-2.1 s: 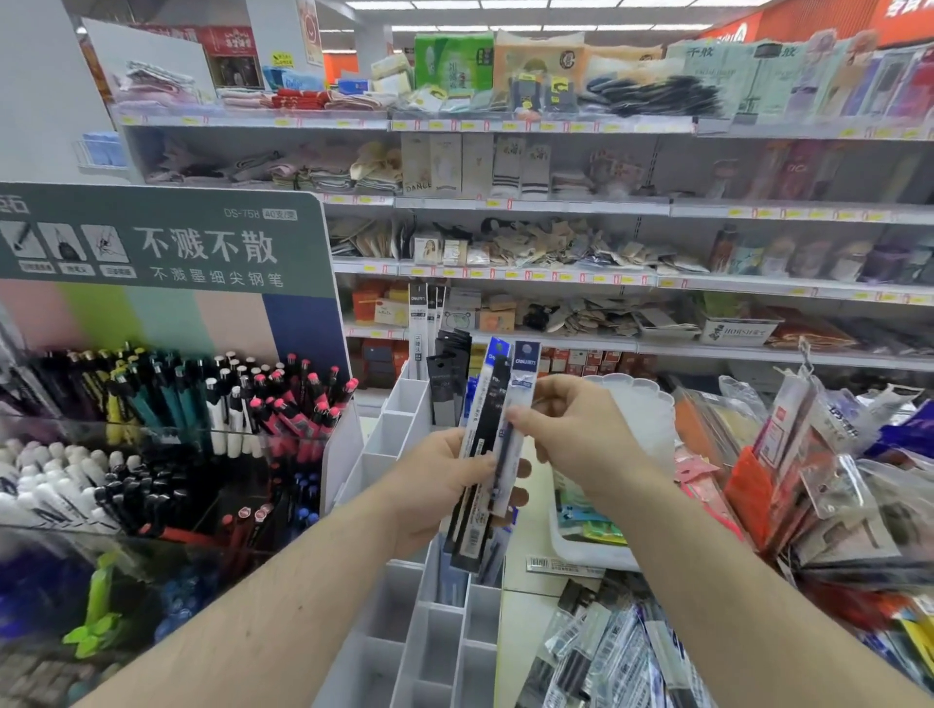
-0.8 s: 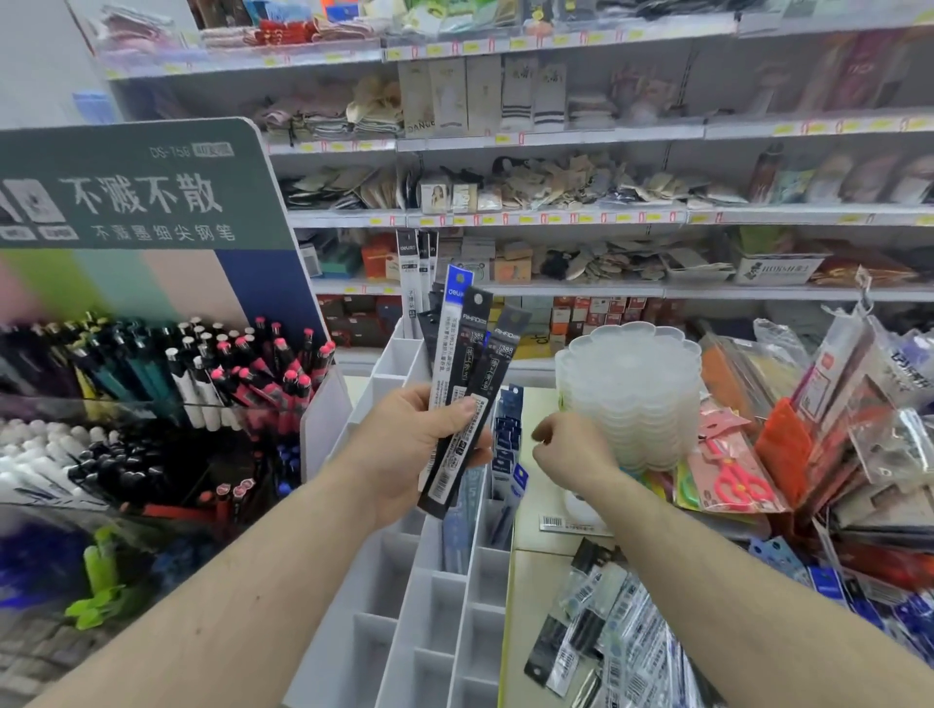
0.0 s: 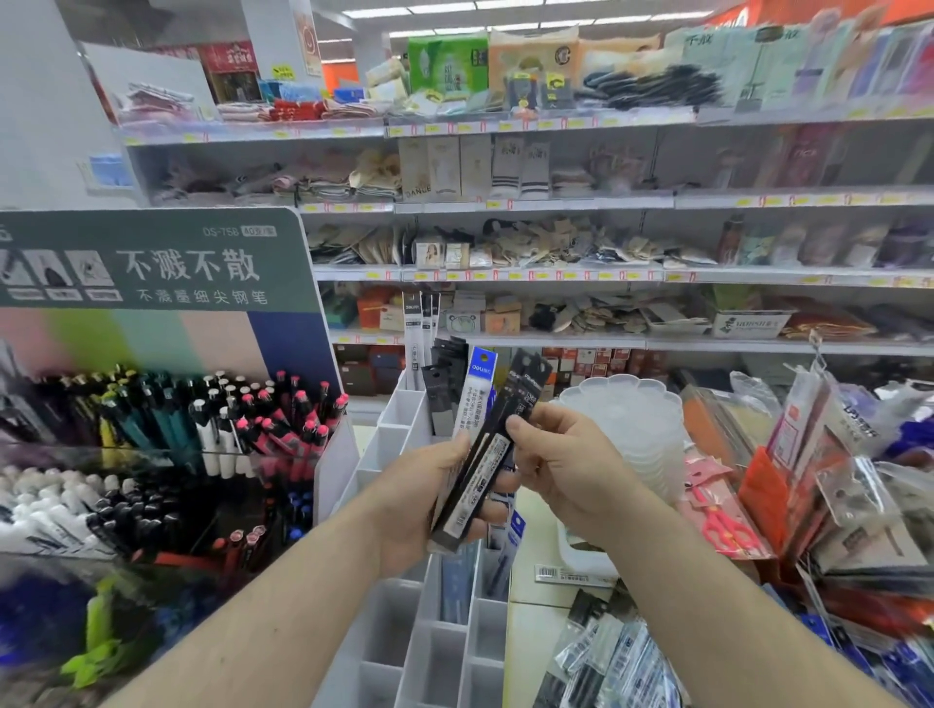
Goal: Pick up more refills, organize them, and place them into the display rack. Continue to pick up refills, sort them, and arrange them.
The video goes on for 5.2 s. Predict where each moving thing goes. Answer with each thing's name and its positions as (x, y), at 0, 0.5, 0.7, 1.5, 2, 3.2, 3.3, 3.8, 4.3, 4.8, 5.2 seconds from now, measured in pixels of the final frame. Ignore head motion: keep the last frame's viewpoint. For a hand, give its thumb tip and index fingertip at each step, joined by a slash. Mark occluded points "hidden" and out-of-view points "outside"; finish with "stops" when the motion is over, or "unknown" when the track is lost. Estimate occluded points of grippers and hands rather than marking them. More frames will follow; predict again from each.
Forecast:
black refill packs: (489, 453) (490, 449) (499, 447) (494, 374) (449, 390) stops
blue-topped white refill pack: (467, 420) (456, 411) (440, 406) (349, 385) (364, 389) (504, 409) (479, 431) hidden hidden hidden hidden
left hand: (478, 430)/(513, 460) (495, 464)/(494, 445) (488, 450)/(494, 442) (399, 413)/(424, 428) (391, 399)/(437, 418) (427, 417)/(439, 415) (430, 419)/(442, 417) (498, 445)/(505, 439) outside/(621, 702) outside outside
right hand: (501, 424)/(495, 426) (498, 432)/(496, 428) (514, 423)/(510, 417) (498, 368)/(499, 368) (435, 414)/(449, 418) (508, 410)/(499, 416) (486, 440)/(479, 449) (518, 484)/(505, 475) (630, 652)/(624, 652) outside outside

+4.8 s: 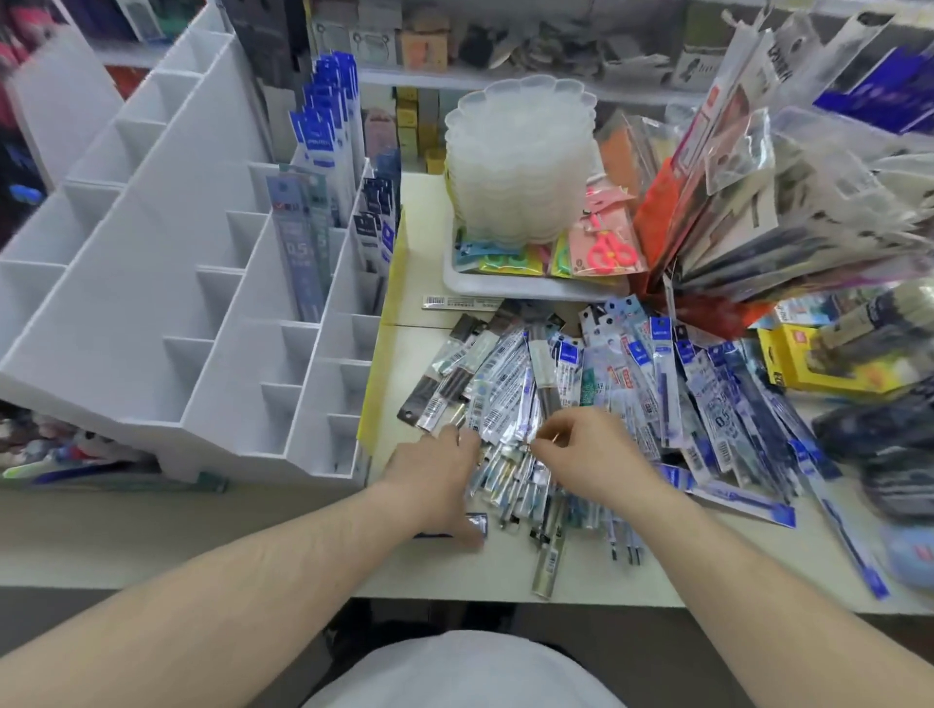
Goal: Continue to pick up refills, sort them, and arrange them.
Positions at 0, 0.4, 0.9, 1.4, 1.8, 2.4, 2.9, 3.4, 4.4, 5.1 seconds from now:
bundle of assorted refill packs: (489, 391) (489, 391) (489, 391) (489, 391) (479, 391) (477, 381) (439, 377) (425, 377) (479, 349) (440, 286)
dark blue refill pack: (450, 528) (434, 502) (431, 495) (409, 457) (457, 423) hidden hidden hidden hidden hidden
black and grey refill pack: (544, 380) (544, 380) (544, 380) (521, 365) (517, 359) (511, 349) (505, 356) (557, 323) hidden hidden
left hand: (480, 538)/(466, 456) (415, 495)/(426, 459) (405, 491)/(428, 452) (436, 410)/(442, 396) (472, 395)/(459, 353) (519, 395)/(470, 359) (444, 394)/(431, 361) (429, 399)/(423, 364) (499, 394)/(481, 320) (486, 294)/(489, 257)
right hand: (528, 437)/(531, 444) (541, 438)/(537, 442) (502, 428)/(557, 392) (504, 410)/(536, 372) (518, 388)/(544, 373) (503, 395)/(505, 387) (546, 375)/(562, 340) (540, 350)/(549, 338) (482, 310)/(481, 304) (545, 314)/(492, 347)

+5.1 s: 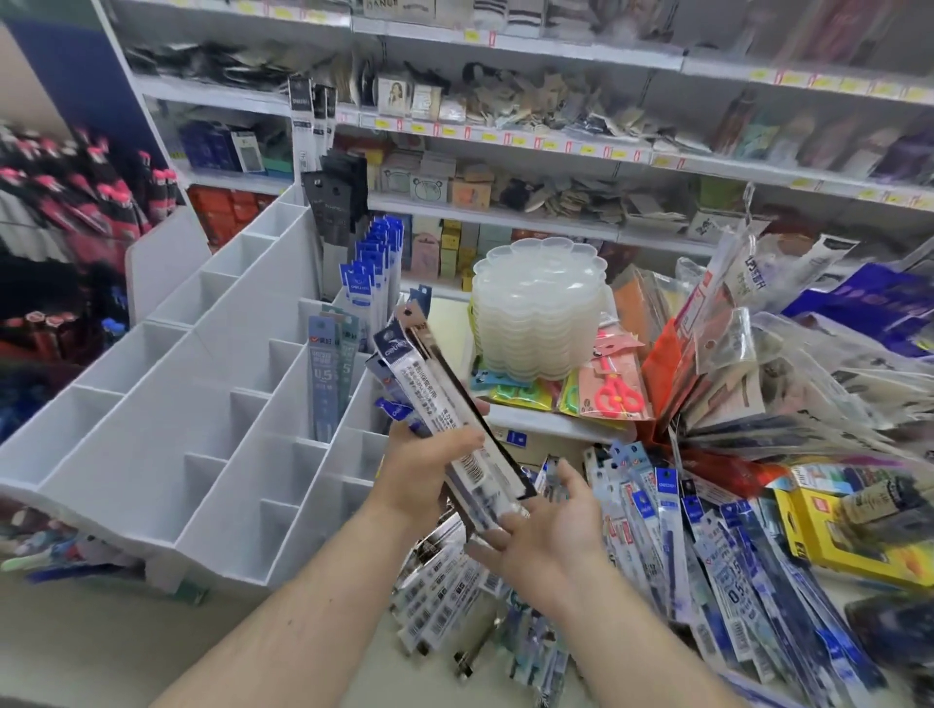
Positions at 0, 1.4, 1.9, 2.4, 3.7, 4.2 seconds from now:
bundle of assorted refill packs: (445, 423) (319, 294) (344, 313) (362, 313) (364, 321) (365, 310)
navy-topped refill packs: hidden (480, 304) (439, 292) (449, 300) (434, 291) (432, 301)
blue-topped clear refill pack: hidden (290, 280) (325, 297) (331, 299) (349, 296) (346, 288)
light blue refill pack: hidden hidden (338, 282) (353, 284) (376, 297) (371, 288)
left hand: (486, 439)/(490, 407) (371, 295)/(386, 292) (399, 295)/(410, 309) (399, 312)/(420, 307) (404, 335)/(418, 304) (406, 327)/(413, 296)
right hand: (546, 457)/(493, 481) (464, 283)/(451, 291) (388, 318)/(397, 301) (393, 322)/(379, 290) (460, 244)/(437, 241) (429, 256)/(410, 249)

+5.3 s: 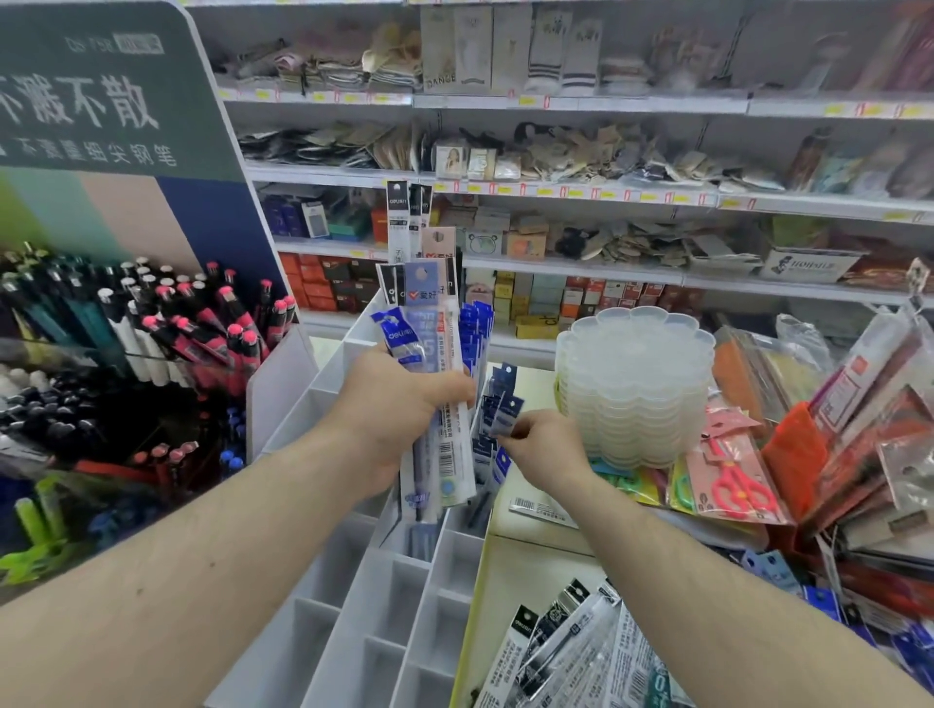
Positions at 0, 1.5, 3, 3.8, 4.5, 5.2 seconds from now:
bundle of assorted refill packs: (430, 387) (456, 431) (409, 351) (430, 407) (450, 441) (455, 444)
blue-topped clear refill pack: (410, 382) (480, 422) (557, 453) (490, 506) hidden hidden
light blue refill pack: (426, 365) (497, 383) (426, 331) (458, 383) (506, 410) (548, 400)
left hand: (471, 390)/(461, 368) (501, 418)/(520, 418) (429, 366)/(444, 340) (463, 415)/(476, 407) (501, 446)/(533, 413) (493, 453)/(522, 403)
right hand: (494, 434)/(499, 447) (462, 436)/(482, 423) (565, 457)/(554, 465) (477, 523)/(501, 532) (490, 388)/(498, 386) (492, 391)/(493, 394)

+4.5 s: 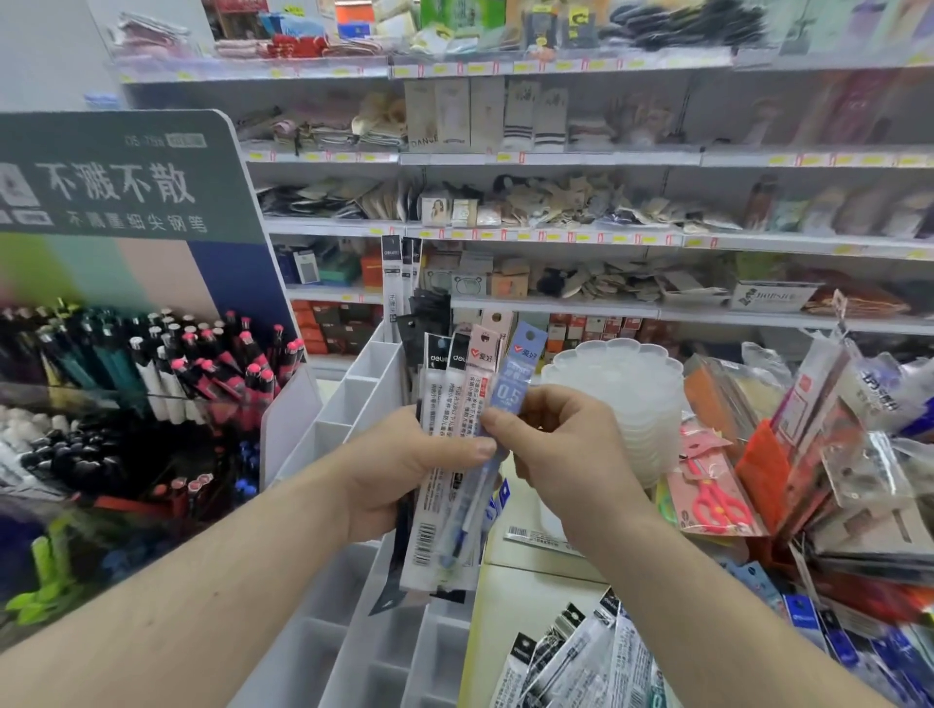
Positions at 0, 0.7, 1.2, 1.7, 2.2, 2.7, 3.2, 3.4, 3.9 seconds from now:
bundle of assorted refill packs: (445, 460) (449, 465) (447, 469) (434, 470) (445, 445) (446, 442) (368, 382) (354, 380) (347, 379)
dark blue refill pack: hidden (397, 543) (384, 563) (381, 573) hidden hidden hidden hidden hidden
light blue refill pack: (493, 431) (530, 420) (538, 412) (540, 424) (548, 452) (506, 423) (585, 380) (588, 385) (540, 425)
left hand: (490, 462)/(517, 432) (484, 469)/(508, 425) (491, 465)/(508, 446) (484, 421)/(516, 427) (490, 456)/(480, 424) (491, 453)/(487, 413) (411, 364)/(405, 353) (395, 353)/(386, 344) (403, 361)/(386, 345)
right hand: (478, 412)/(485, 410) (481, 415)/(481, 417) (487, 402)/(490, 410) (502, 394)/(494, 399) (546, 416)/(500, 424) (492, 422)/(499, 405) (573, 375)/(574, 371) (573, 388)/(571, 383) (520, 433)/(525, 429)

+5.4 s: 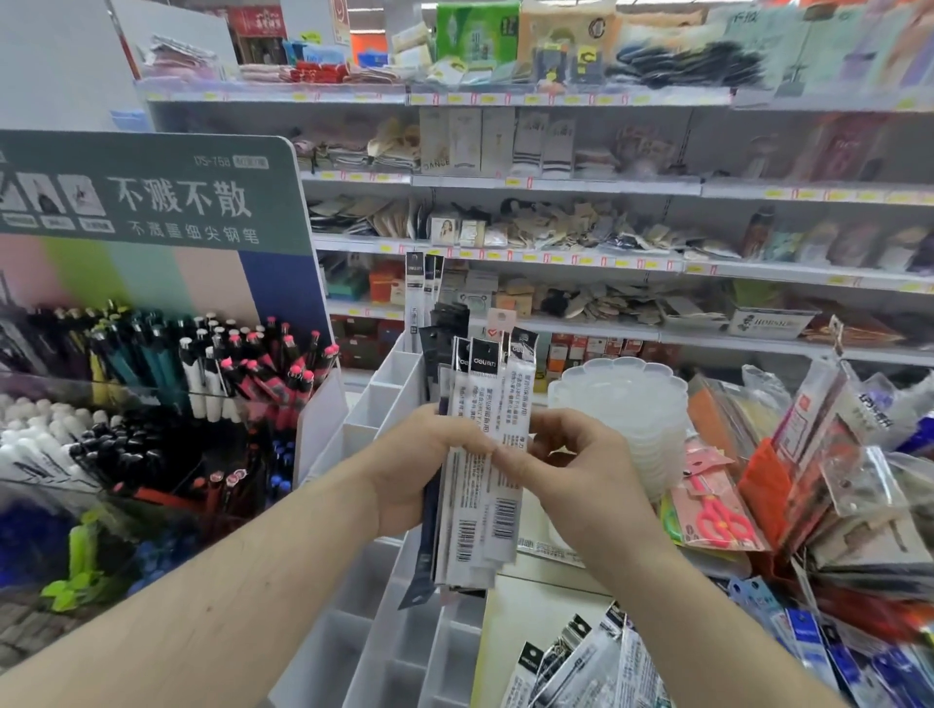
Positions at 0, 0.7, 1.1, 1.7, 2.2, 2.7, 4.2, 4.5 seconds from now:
bundle of assorted refill packs: (467, 467) (462, 470) (451, 457) (451, 448) (464, 465) (459, 462) (460, 476) (458, 464)
black-topped white refill packs: (509, 453) (527, 454) (505, 455) (534, 449) (546, 410) (542, 425) (529, 406) (521, 415)
left hand: (486, 457)/(518, 433) (513, 458)/(510, 435) (507, 443)/(502, 427) (495, 424)/(481, 409) (534, 483)/(521, 437) (519, 485)/(520, 444) (530, 422)/(513, 424) (528, 455)/(510, 426)
right hand: (487, 450)/(498, 423) (508, 452)/(513, 443) (496, 461)/(492, 441) (520, 453)/(510, 432) (503, 440)/(505, 419) (524, 451)/(511, 434) (527, 377)/(537, 394) (515, 381)/(534, 401)

